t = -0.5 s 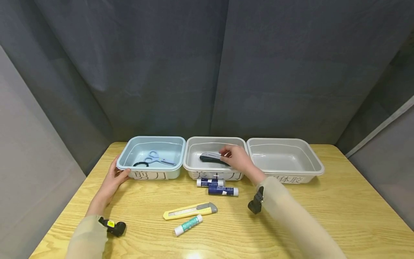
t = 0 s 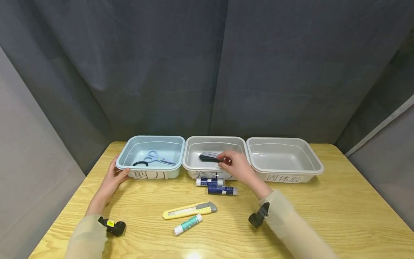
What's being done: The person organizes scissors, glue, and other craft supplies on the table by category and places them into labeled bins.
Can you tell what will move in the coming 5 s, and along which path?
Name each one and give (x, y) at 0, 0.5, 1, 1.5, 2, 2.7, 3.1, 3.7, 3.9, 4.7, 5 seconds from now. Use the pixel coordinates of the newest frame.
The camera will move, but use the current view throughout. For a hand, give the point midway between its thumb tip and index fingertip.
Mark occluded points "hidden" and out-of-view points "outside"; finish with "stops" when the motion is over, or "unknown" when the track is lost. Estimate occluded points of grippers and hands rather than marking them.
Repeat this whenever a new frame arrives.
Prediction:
yellow utility knife: (190, 211) (190, 211) (190, 211) (190, 211) (189, 211) (190, 209) (195, 206) (200, 193) (202, 189) (208, 168) (211, 163)
right hand: (223, 161) (220, 172) (214, 189) (208, 204) (205, 207) (206, 206) (210, 203) (216, 192) (217, 188) (224, 170) (226, 165)

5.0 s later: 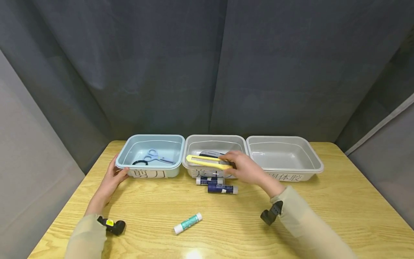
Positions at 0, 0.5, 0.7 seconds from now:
yellow utility knife: (211, 162) (216, 156) (217, 154)
right hand: (226, 164) (230, 157) (231, 155)

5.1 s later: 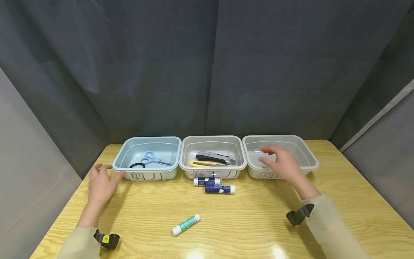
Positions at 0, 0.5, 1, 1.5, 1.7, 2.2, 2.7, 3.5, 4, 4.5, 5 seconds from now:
left hand: (126, 168) (128, 168) (140, 165) (155, 165) (160, 167) (169, 172) (182, 182) (197, 206) (196, 218) stops
right hand: (264, 154) (280, 156) (293, 156) (305, 156) (308, 157) (312, 158) (311, 159) stops

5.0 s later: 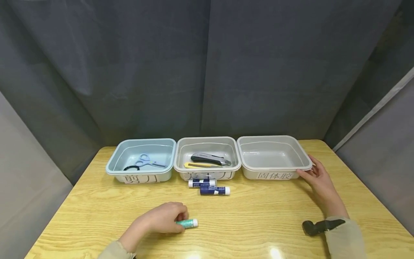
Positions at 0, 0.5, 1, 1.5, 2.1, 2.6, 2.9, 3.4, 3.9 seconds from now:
green and white glue stick: (184, 224) (198, 213) (215, 203) (227, 191) (241, 185) (251, 176) (255, 168) (260, 159) (262, 156)
left hand: (191, 222) (206, 212) (224, 202) (236, 190) (248, 184) (256, 176) (259, 169) (263, 159) (265, 156)

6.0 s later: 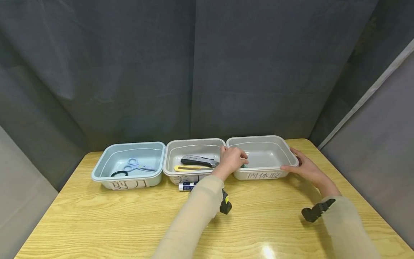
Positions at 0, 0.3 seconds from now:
green and white glue stick: (243, 165) (254, 161)

